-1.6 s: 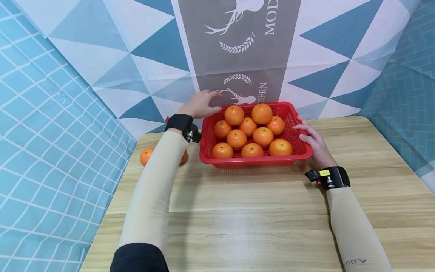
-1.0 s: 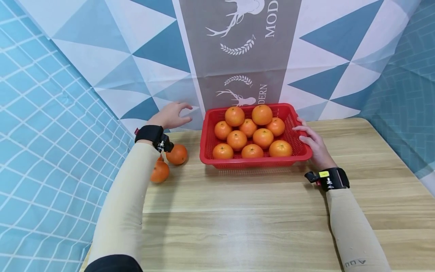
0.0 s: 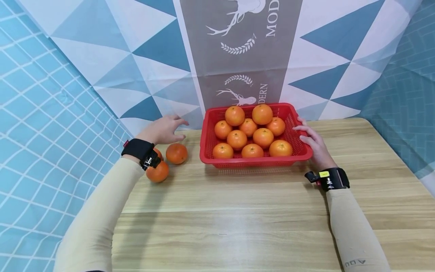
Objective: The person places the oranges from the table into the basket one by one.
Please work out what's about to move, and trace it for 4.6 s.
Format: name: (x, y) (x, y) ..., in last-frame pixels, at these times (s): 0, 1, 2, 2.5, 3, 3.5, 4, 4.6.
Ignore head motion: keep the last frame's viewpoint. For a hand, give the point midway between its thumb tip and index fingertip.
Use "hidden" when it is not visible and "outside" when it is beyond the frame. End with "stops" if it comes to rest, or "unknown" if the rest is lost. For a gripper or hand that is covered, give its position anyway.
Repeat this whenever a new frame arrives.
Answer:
orange: (177, 153) (177, 154) (178, 153) (176, 147) (177, 138) (181, 135) (187, 128) (213, 120)
left hand: (182, 131) (179, 158) (177, 160) (177, 150) (178, 142) (183, 133) (189, 124) (215, 118)

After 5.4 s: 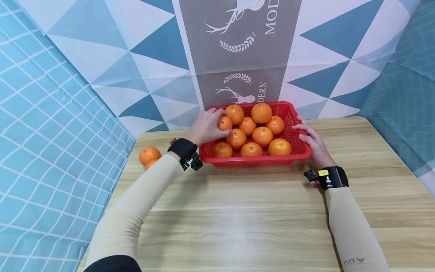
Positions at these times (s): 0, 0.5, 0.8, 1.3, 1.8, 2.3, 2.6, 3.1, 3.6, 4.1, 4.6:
orange: (222, 125) (222, 130) (220, 131) stops
left hand: (225, 122) (225, 127) (223, 129) (222, 129) (222, 129) (215, 121) (203, 120) (175, 130) (149, 139) (149, 145) (152, 152)

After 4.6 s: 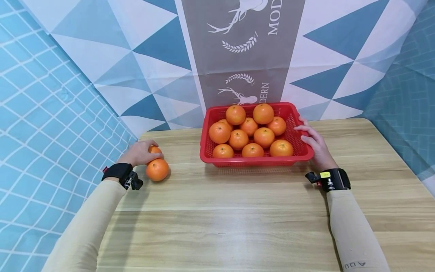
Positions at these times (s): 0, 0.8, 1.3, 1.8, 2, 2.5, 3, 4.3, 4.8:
orange: (152, 155) (151, 154) (146, 140) (157, 136) (165, 135) (183, 137) (192, 131) (247, 121) (252, 125)
left hand: (154, 151) (154, 150) (147, 136) (158, 132) (167, 131) (186, 133) (196, 128) (253, 118) (258, 122)

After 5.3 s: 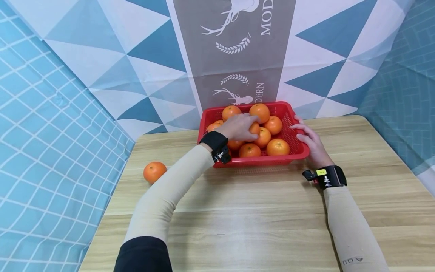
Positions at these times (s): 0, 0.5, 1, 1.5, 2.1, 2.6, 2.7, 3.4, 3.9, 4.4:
left hand: (257, 129) (257, 129) (255, 129) (252, 118) (232, 123) (200, 129) (194, 131) (163, 148) (154, 149) (156, 160)

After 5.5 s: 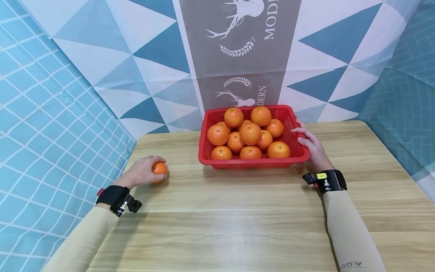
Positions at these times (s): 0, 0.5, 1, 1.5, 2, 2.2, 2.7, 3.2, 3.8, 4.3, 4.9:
orange: (157, 172) (158, 167) (153, 150) (159, 145) (177, 136) (186, 133) (214, 132) (236, 132) (236, 145) (238, 149) (238, 148)
left hand: (160, 171) (161, 165) (156, 148) (162, 143) (180, 135) (189, 133) (217, 131) (240, 133) (240, 145) (243, 149) (243, 149)

